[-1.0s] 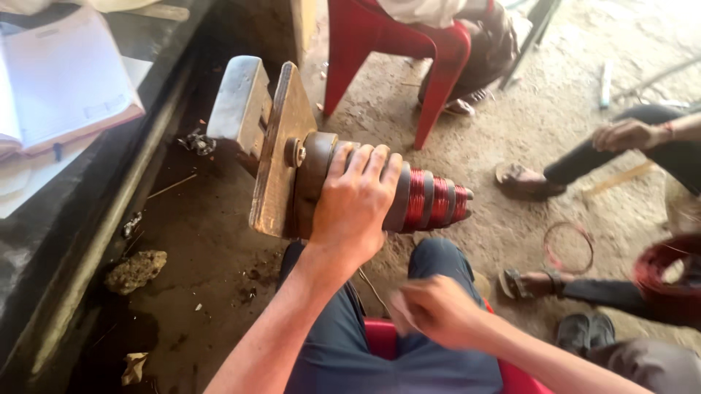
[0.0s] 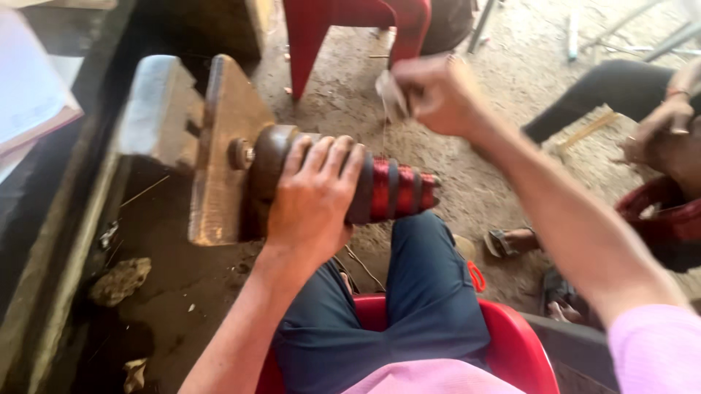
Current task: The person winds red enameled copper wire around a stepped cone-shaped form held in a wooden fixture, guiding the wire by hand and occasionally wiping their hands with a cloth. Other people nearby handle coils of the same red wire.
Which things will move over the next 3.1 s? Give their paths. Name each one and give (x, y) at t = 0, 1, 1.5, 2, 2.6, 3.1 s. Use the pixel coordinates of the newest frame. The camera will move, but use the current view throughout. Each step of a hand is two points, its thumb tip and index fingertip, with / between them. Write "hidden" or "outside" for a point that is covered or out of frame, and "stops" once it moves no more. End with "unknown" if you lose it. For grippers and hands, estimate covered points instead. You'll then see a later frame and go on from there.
small whitish cloth: (391, 96) (362, 287) (388, 199) (420, 93) (425, 156) (376, 294)
left hand: (343, 218)/(357, 145) (322, 213)/(336, 152) (333, 218)/(353, 165) (339, 227)/(362, 166) (353, 207)/(369, 158) (338, 197)/(353, 145)
right hand: (393, 105)/(389, 112) (375, 281)/(370, 282) (378, 181)/(373, 184) (427, 123)/(414, 118) (442, 158)/(431, 165) (395, 292)/(395, 289)

